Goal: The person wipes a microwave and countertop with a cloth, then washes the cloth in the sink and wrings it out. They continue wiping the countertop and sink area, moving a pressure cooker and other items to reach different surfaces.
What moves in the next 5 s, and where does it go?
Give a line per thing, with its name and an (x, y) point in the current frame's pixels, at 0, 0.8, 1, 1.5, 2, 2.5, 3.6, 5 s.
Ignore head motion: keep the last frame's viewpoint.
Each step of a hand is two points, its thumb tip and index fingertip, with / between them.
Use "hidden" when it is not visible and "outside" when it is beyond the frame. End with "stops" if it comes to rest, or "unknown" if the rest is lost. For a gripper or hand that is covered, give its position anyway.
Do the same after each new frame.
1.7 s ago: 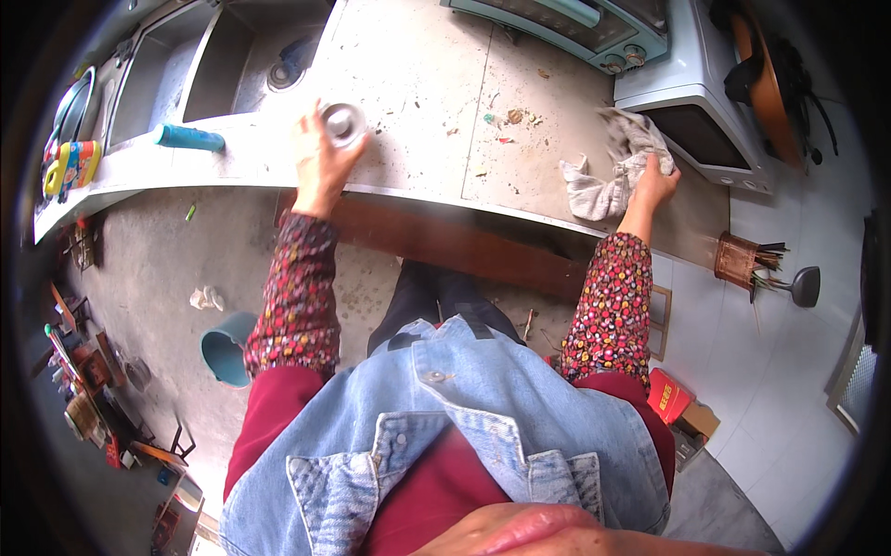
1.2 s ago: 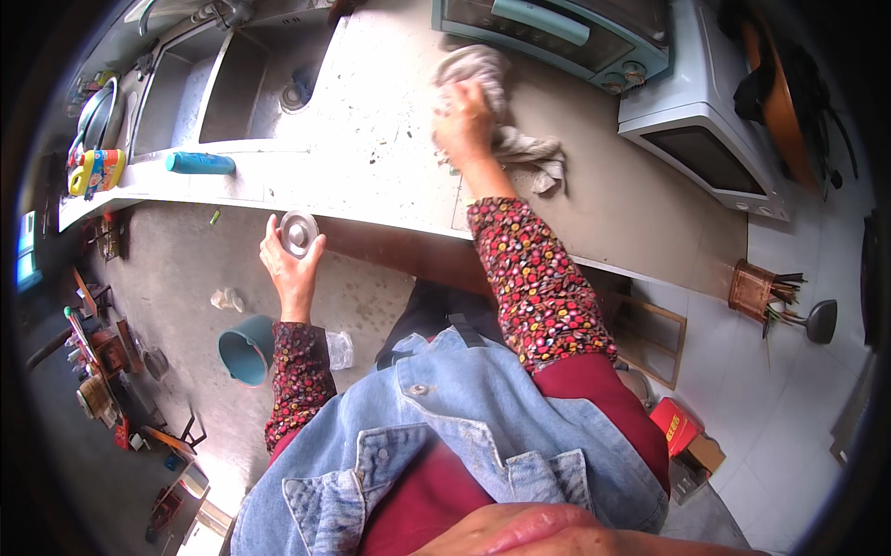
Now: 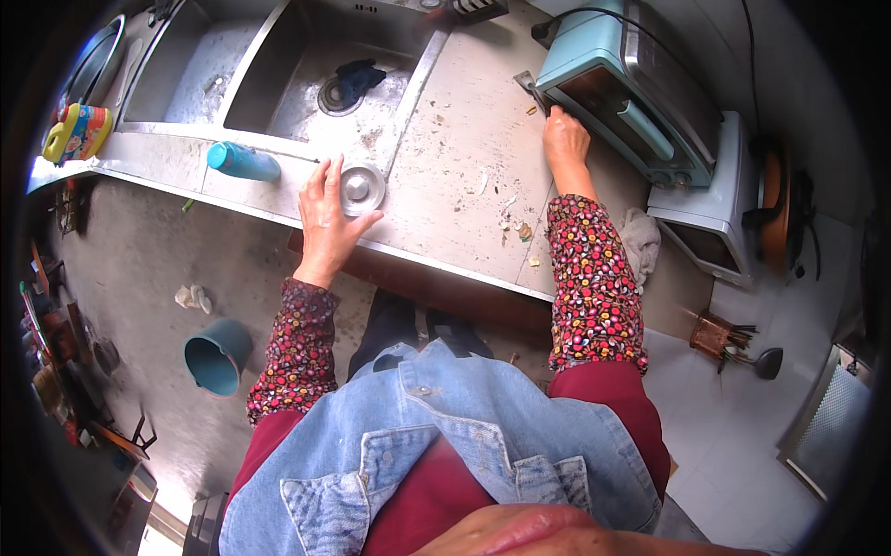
gray-white cleaning cloth: (640, 245) (640, 245) (640, 245) (618, 244) (647, 256) (621, 257) (661, 287) (658, 287)
small metal peeler: (530, 89) (536, 149) (546, 162) (539, 184) (559, 216) hidden (580, 318) (611, 355)
left hand: (372, 211)/(339, 156) (462, 211)/(469, 193) (514, 209)/(509, 190) (536, 215)/(539, 222) (553, 242)/(542, 242) (589, 271)/(591, 263) (570, 336)/(563, 336) (607, 367)/(600, 368)
right hand: (550, 119)/(553, 118) (539, 178)/(546, 179) (542, 197)/(550, 198) (600, 249)/(630, 234) (660, 253)/(667, 243) (608, 258)/(641, 242) (674, 287)/(680, 280) (707, 334)/(715, 335)

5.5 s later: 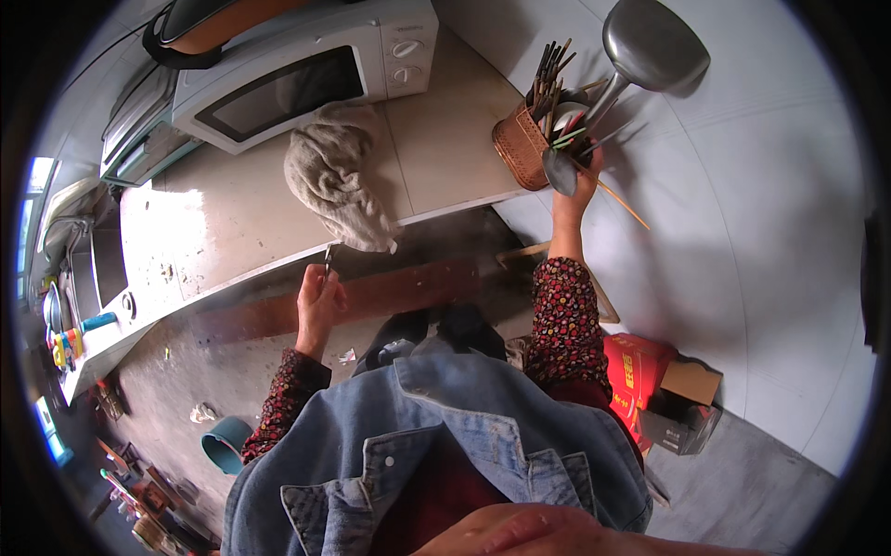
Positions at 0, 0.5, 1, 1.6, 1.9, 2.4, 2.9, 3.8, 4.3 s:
gray-white cleaning cloth: (336, 175) (336, 175) (336, 175) (333, 189) (348, 181) (517, 180) (517, 174) (447, 190) (512, 187)
small metal peeler: (327, 260) (322, 288) (326, 290) (290, 278) (299, 285) (333, 274) (331, 269) (319, 281) (301, 307)
brown holder with utensils: (529, 145) (482, 74) (474, 60) (474, 68) stops
left hand: (334, 273)/(336, 277) (333, 302)/(335, 307) (334, 303)/(337, 308) (301, 290)/(305, 300) (308, 297)/(310, 305) (340, 286)/(339, 293) (337, 283)/(338, 289) (324, 293)/(325, 301) (309, 320)/(311, 324)
right hand: (555, 151)/(587, 136) (491, 66)/(529, 56) (473, 44)/(513, 36) (307, 180)/(310, 127) (329, 188)/(326, 159) (519, 162)/(537, 152) (513, 153)/(529, 136) (426, 215)/(433, 196) (527, 169)/(537, 154)

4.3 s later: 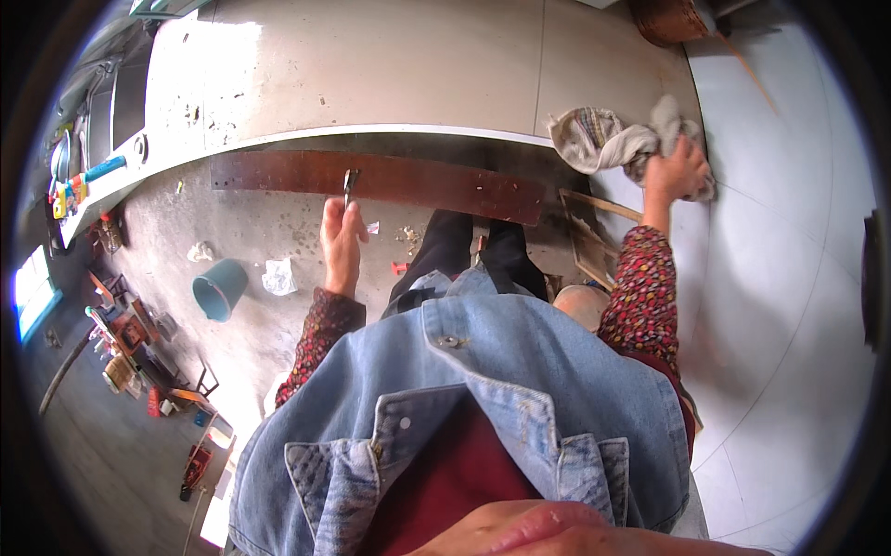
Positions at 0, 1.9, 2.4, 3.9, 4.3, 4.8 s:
gray-white cleaning cloth: (629, 145) (498, 125) (457, 91) (643, 119) (630, 116) (591, 73)
small metal peeler: (348, 186) (347, 194) (352, 196) (384, 192) (388, 202) (386, 193)
left hand: (354, 205)/(355, 210) (355, 207)/(355, 215) (355, 212)/(356, 219) (385, 207)/(384, 216) (388, 214)/(387, 224) (389, 205)/(386, 215)
right hand: (655, 138)/(673, 131) (495, 143)/(508, 120) (441, 105)/(442, 75) (638, 105)/(651, 83) (626, 96)/(641, 74) (589, 43)/(603, 31)

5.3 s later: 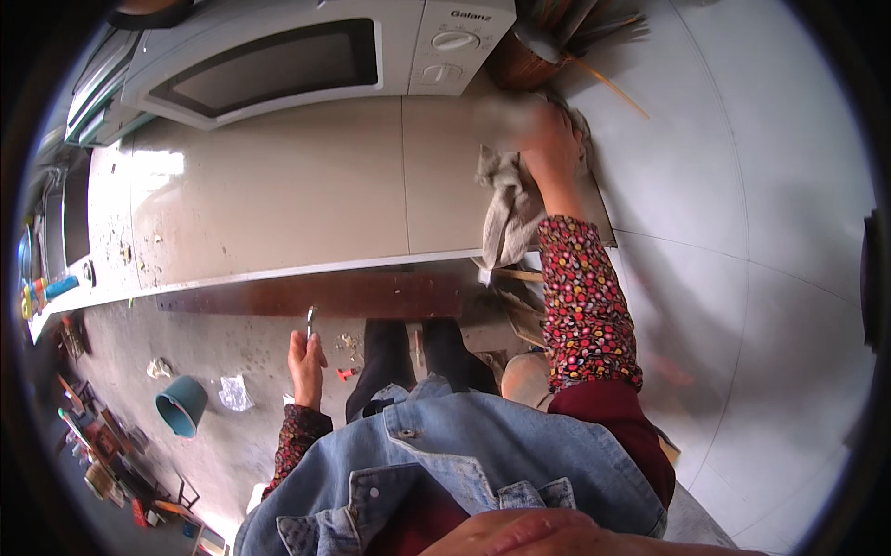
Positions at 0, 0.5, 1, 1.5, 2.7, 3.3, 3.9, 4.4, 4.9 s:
gray-white cleaning cloth: (522, 174) (395, 174) (369, 220) (148, 274) (129, 273) (81, 344) (193, 162) (97, 270) (83, 294)
round metal drain cover: (89, 272) (89, 272) (89, 272) (89, 272) (101, 260) (73, 375) (79, 349) (79, 361) (61, 337)
small metal peeler: (310, 322) (302, 343) (271, 381) (198, 397) hidden hidden hidden hidden hidden
left hand: (313, 332)/(313, 341) (308, 358)/(309, 363) (278, 394)/(283, 396) (202, 405)/(206, 407) (110, 259)/(100, 255) (71, 379)/(78, 361) (76, 358)/(91, 336) (75, 370)/(92, 347) (59, 345)/(71, 316)
right hand: (521, 131)/(537, 107) (390, 164)/(394, 141) (394, 196)/(396, 164) (176, 252)/(157, 235) (156, 266)/(139, 251) (87, 328)/(83, 314) (212, 145)/(224, 118) (101, 292)/(92, 282) (94, 246)/(99, 240)

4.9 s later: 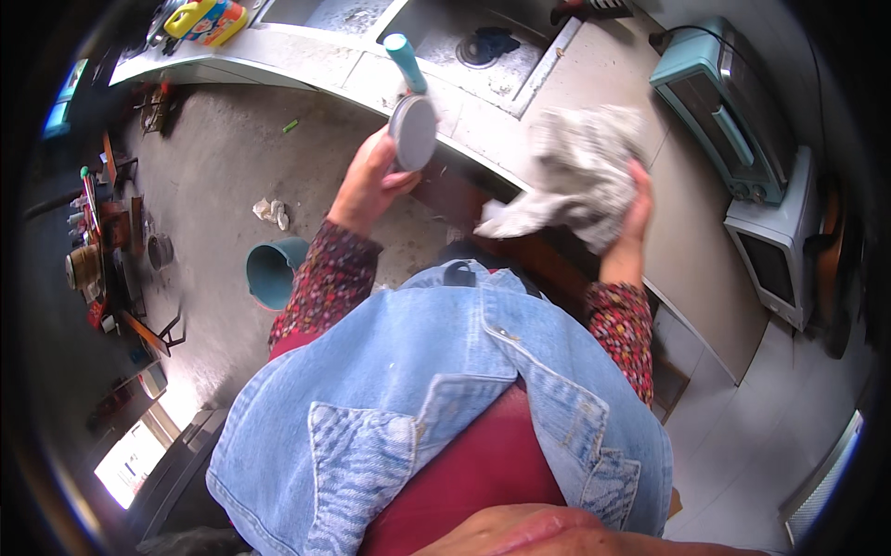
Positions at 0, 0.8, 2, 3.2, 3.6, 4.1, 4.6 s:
gray-white cleaning cloth: (578, 174) (642, 220) (647, 218) (615, 177) (625, 172) stops
round metal drain cover: (412, 132) (478, 123) stops
blue plastic bottle: (405, 63) (405, 63) (403, 63) (279, 127) (263, 20) outside outside
left hand: (388, 136)/(427, 120) (487, 139)/(458, 95) (435, 82)/(408, 53) (244, 136)/(294, 104) (242, 28)/(282, 11) outside outside
right hand: (631, 162)/(609, 145) (632, 207)/(650, 197) (641, 208)/(659, 198) (630, 153)/(646, 140) outside outside outside

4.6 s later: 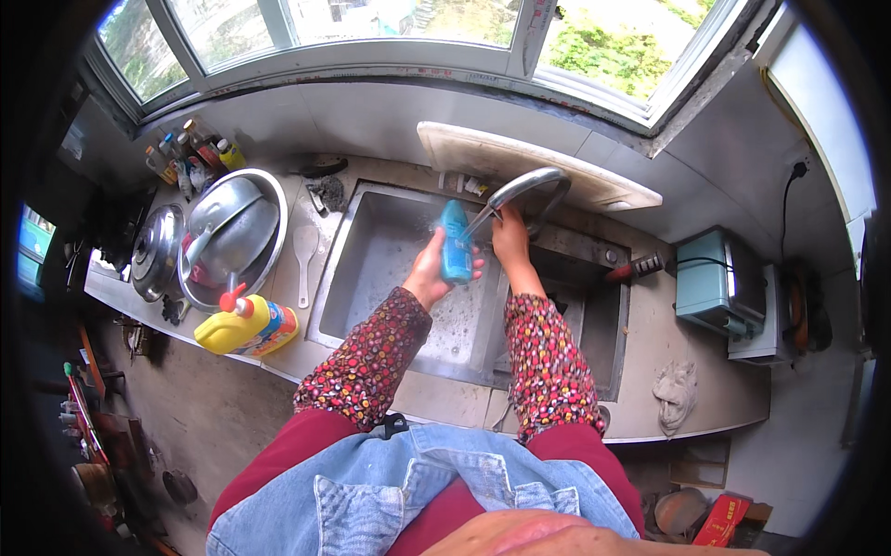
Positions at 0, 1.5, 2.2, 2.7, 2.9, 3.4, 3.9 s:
blue plastic bottle: (455, 242) (408, 283) (384, 285) (391, 296) (408, 298) (399, 280) (396, 278)
steel wool scrubber: (329, 192) (329, 192) (362, 189) (399, 289) (420, 261) (472, 269) (441, 294)
left hand: (435, 226)/(464, 234) (392, 273)/(417, 283) (369, 278)/(394, 284) (377, 287)/(395, 296) (395, 284)/(412, 295) (384, 272)/(404, 283) (386, 273)/(401, 279)
right hand: (498, 216)/(499, 202) (482, 269)/(487, 261) (374, 200)/(384, 187) (407, 309)/(409, 285) (415, 279)/(422, 266) (459, 288)/(466, 276) (445, 307)/(441, 292)

